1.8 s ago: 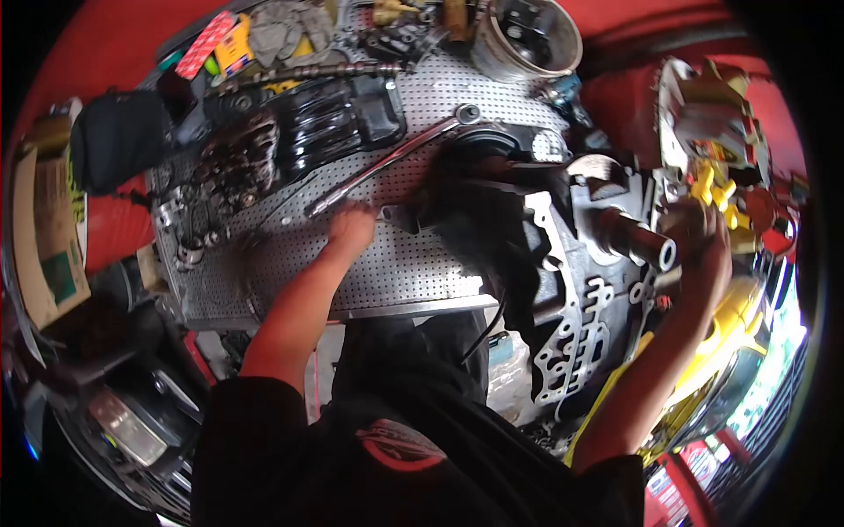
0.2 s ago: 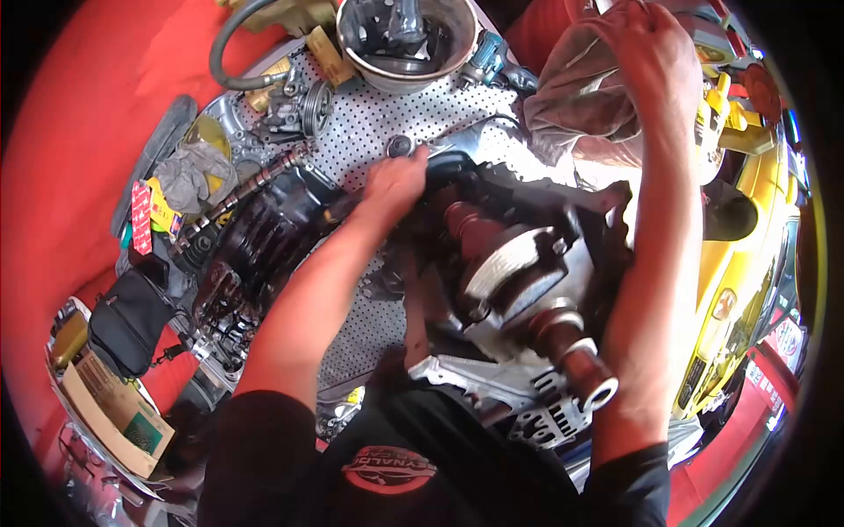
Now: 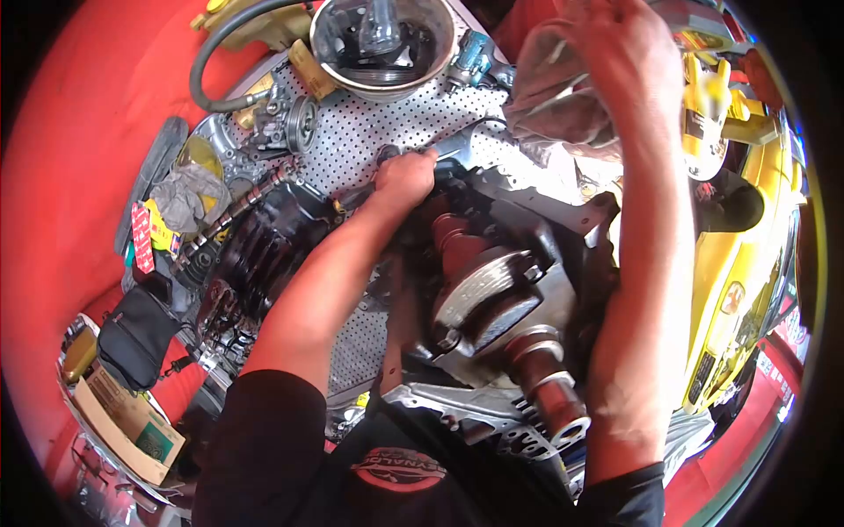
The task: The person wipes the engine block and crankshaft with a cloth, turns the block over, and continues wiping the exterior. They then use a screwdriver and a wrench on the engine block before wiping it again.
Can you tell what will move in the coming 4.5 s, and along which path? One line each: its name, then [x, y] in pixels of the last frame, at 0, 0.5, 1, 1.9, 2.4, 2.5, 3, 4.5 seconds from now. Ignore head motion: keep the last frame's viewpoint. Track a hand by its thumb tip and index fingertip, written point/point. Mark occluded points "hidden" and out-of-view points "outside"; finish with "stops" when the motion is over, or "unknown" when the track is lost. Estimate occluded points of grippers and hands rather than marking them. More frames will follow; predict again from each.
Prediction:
grey-white wiping cloth: [557, 90] [548, 83] [543, 87] [543, 92] [540, 92] [538, 92] [538, 95] [530, 93]
black and yellow screwdriver: [351, 200] [359, 203] [359, 202] [365, 212] [369, 216] [364, 214] hidden [352, 174]
right hand: outside/[600, 8] outside/[574, 3] outside/[581, 15] outside/[570, 20] outside/[569, 17] stops

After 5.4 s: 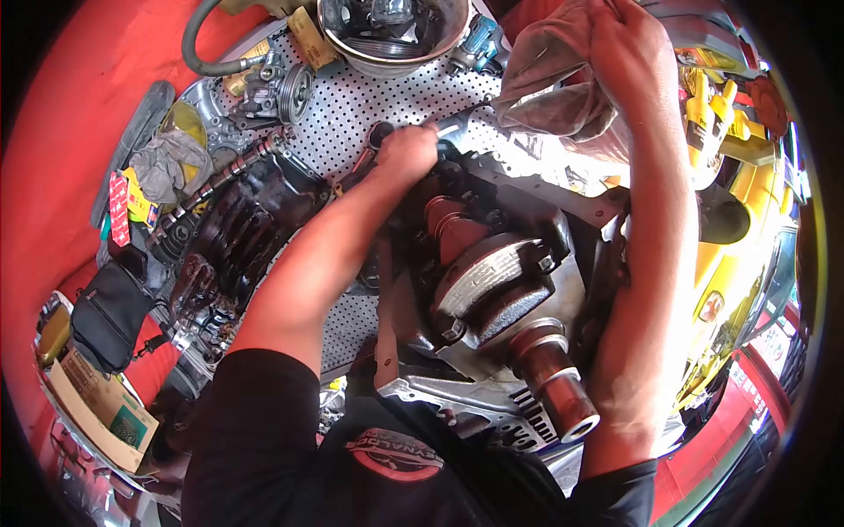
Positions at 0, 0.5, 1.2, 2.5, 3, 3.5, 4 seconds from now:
grey-white wiping cloth: [551, 82] [547, 97] [721, 265] [529, 130] [504, 146] [504, 149] [522, 151]
black and yellow screwdriver: [355, 177] [299, 206] hidden hidden hidden hidden hidden
left hand: [428, 137]/[425, 134] [303, 219]/[299, 218] [343, 341]/[342, 332] [563, 371]/[573, 348] [549, 368]/[572, 345] [549, 367]/[573, 346] [539, 357]/[576, 345]
right hand: outside/[598, 18] outside/[579, 3] [776, 322]/[778, 279] [471, 140]/[450, 111] [442, 107]/[444, 100] [456, 143]/[434, 116] [478, 132]/[445, 115]

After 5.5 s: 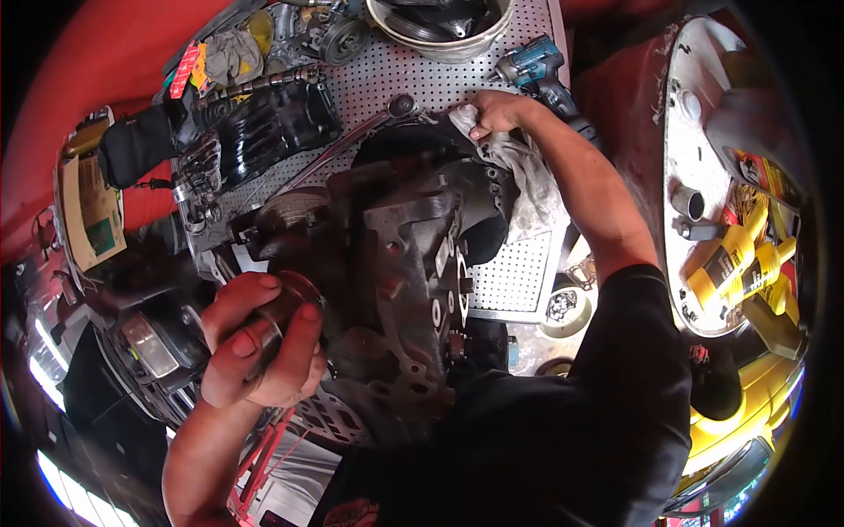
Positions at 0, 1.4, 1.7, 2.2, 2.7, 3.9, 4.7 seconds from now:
grey-white wiping cloth: [522, 178] [505, 138] [490, 134] [493, 129] [548, 169] [511, 149] [506, 169]
left hand: [305, 317]/[314, 313] [308, 323]/[309, 316] [305, 322]/[293, 317] [307, 325]/[309, 309] [305, 334]/[310, 314] [284, 331]/[311, 323] [293, 330]/[307, 321]
right hand: [473, 138]/[457, 113] [441, 149]/[441, 118] [402, 111]/[413, 103] [426, 130]/[431, 128] [587, 172]/[567, 153] [509, 159]/[518, 132] [529, 172]/[525, 162]

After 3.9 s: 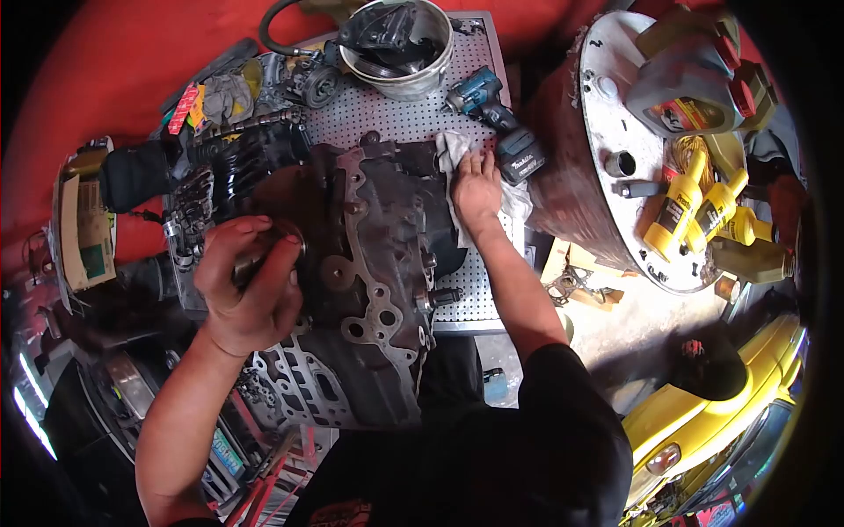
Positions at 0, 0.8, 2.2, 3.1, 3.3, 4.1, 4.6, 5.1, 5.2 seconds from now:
grey-white wiping cloth: [464, 165] [459, 177] [321, 340] [221, 213] [268, 184] [363, 147] [370, 151] [344, 159] [343, 157]
left hand: [270, 267]/[294, 243] [277, 274]/[291, 244] [280, 323]/[277, 304] [211, 210]/[212, 200] [264, 184]/[262, 171] [353, 174]/[377, 157] [352, 166]/[381, 156] [390, 164]/[408, 165] [389, 164]/[409, 165]
right hand: [463, 173]/[469, 150] [478, 176]/[475, 169] [333, 361]/[331, 358] [181, 296]/[178, 283] [183, 259]/[185, 248] [207, 247]/[220, 233] [207, 269]/[219, 251] [206, 268]/[217, 246] [206, 267]/[216, 244]

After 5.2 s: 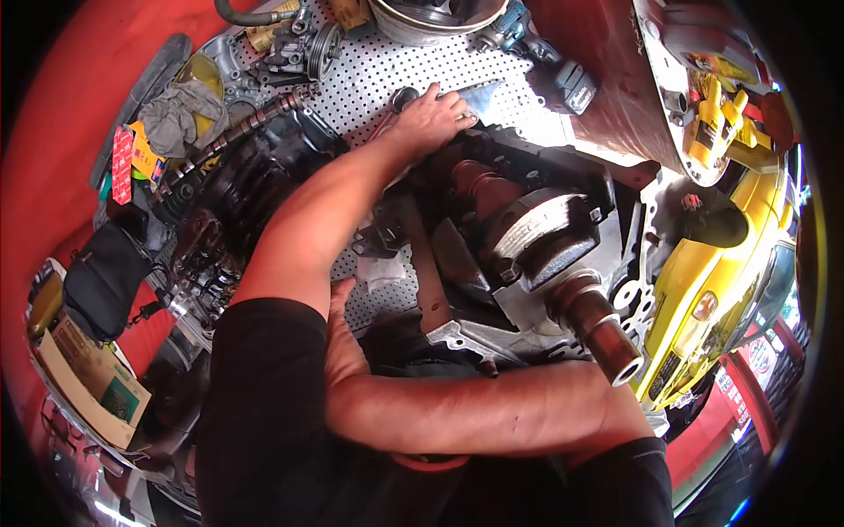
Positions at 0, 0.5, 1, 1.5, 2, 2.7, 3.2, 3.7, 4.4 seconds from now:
grey-white wiping cloth: [385, 129] [354, 213] [336, 214] [347, 169] [337, 190] [368, 194] [384, 169] [465, 101] [492, 110]
left hand: [453, 123]/[470, 119] [408, 155]/[426, 143] [352, 157]/[356, 144] [414, 141]/[413, 134] [403, 161]/[404, 152] [417, 131]/[445, 115] [465, 116]/[480, 92] [461, 118]/[474, 93] [514, 82]/[506, 74]
right hand: [340, 356]/[323, 316] [337, 359]/[314, 315] [320, 372]/[312, 331] [363, 352]/[346, 318] [362, 408]/[351, 385] [417, 351]/[426, 342] [440, 356]/[420, 352] [455, 358]/[432, 313] [432, 367]/[411, 323]

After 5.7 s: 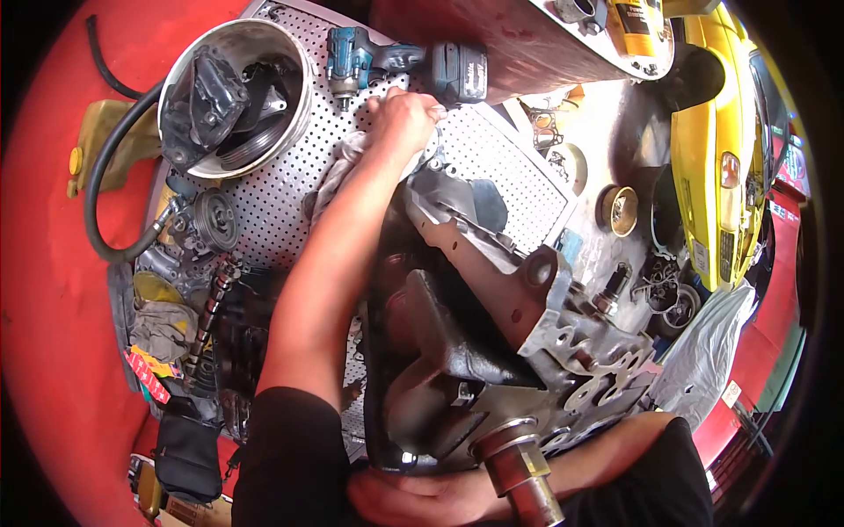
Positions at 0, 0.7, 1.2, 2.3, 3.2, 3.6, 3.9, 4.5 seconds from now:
grey-white wiping cloth: [346, 165] [412, 141] [333, 173] [328, 157] outside [490, 468] [514, 426] [694, 304]
left hand: [435, 112]/[434, 110] [401, 90]/[396, 85] [407, 143]/[416, 139] [336, 191]/[345, 182] outside [467, 480]/[454, 472] [487, 432]/[480, 427] [503, 418]/[489, 409]
right hand: [390, 472]/[355, 481] [393, 470]/[360, 480] [396, 481]/[363, 483] [401, 514]/[372, 504] outside [499, 477]/[481, 468] [541, 431]/[535, 423] [710, 303]/[694, 291]

